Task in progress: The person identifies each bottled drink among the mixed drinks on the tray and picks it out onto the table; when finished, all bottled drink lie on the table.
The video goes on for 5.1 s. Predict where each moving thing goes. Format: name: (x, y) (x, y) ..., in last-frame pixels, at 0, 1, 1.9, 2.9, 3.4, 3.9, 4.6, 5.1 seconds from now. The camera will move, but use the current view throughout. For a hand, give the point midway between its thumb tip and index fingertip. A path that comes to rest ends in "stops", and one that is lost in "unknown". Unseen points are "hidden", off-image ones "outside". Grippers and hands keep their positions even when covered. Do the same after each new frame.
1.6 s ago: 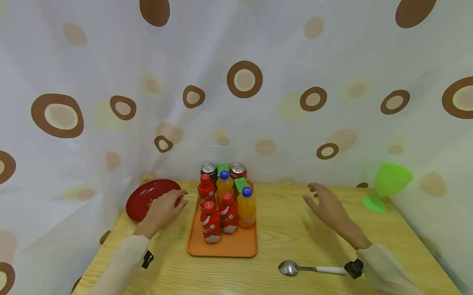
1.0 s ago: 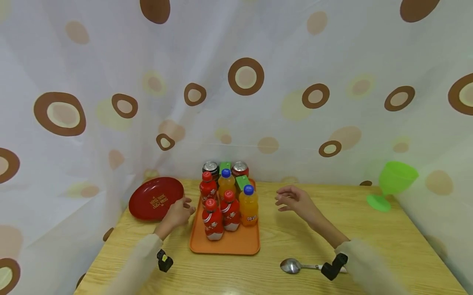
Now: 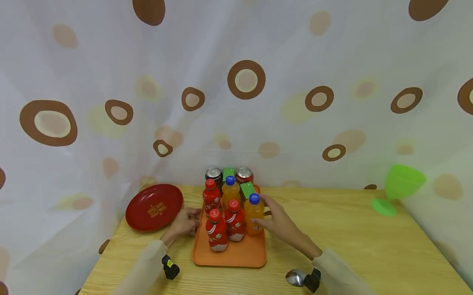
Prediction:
orange soda bottle with blue cap: (254, 216) (264, 215) (294, 193) (296, 186) stops
right hand: (255, 204) (269, 201) (300, 181) (301, 175) (301, 176) (301, 176) (305, 175) (305, 178)

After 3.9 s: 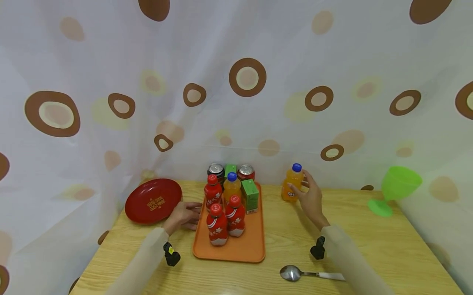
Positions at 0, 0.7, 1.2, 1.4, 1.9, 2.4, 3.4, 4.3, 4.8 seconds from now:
red and white drink bottle: (235, 217) (235, 217) (235, 217) (235, 217) (235, 217) (235, 217) (237, 218) (282, 203) (314, 195)
right hand: (299, 175) (303, 174) (303, 177) (294, 182) (273, 192) (251, 200) (241, 208) (286, 194) (318, 186)

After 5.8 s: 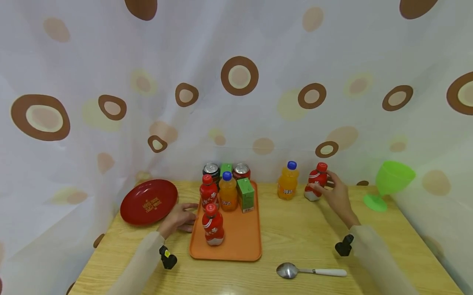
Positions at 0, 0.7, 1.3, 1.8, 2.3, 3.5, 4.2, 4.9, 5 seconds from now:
right hand: (320, 176) (321, 176) (325, 182) (316, 182) (285, 186) (244, 207) (233, 212) (219, 217) (218, 218)

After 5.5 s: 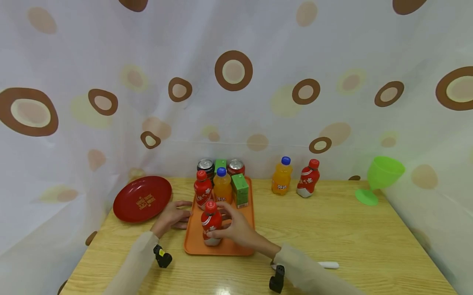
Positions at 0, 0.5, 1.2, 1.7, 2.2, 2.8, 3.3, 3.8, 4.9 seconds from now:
red and white drink bottle: (211, 224) (218, 223) (259, 206) (291, 196) (321, 194) (336, 188) (331, 183) stops
right hand: (216, 215) (222, 212) (262, 197) (294, 189) (325, 186) (341, 180) (336, 177) stops

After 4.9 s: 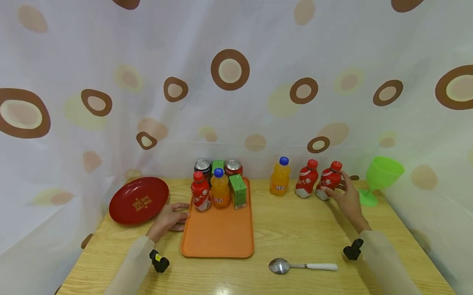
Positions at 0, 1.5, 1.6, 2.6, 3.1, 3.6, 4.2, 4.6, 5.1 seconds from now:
orange soda bottle with blue cap: (220, 189) (220, 189) (220, 189) (220, 189) (220, 189) (220, 189) (220, 189) (220, 189) (223, 207)
right hand: (333, 177) (318, 181) (313, 181) (278, 174) (263, 170) (239, 170) (226, 175) (224, 179) (227, 196)

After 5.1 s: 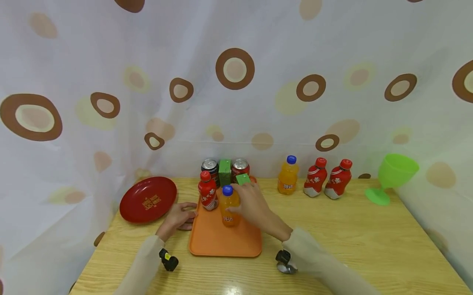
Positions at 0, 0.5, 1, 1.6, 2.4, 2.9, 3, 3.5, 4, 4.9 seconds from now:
orange soda bottle with blue cap: (230, 206) (229, 209) (230, 209) (230, 209) (254, 207) (286, 193) (294, 191) (323, 193) (343, 194) (349, 198)
right hand: (234, 195) (234, 197) (233, 197) (233, 200) (258, 198) (290, 187) (297, 185) (325, 186) (347, 187) (350, 194)

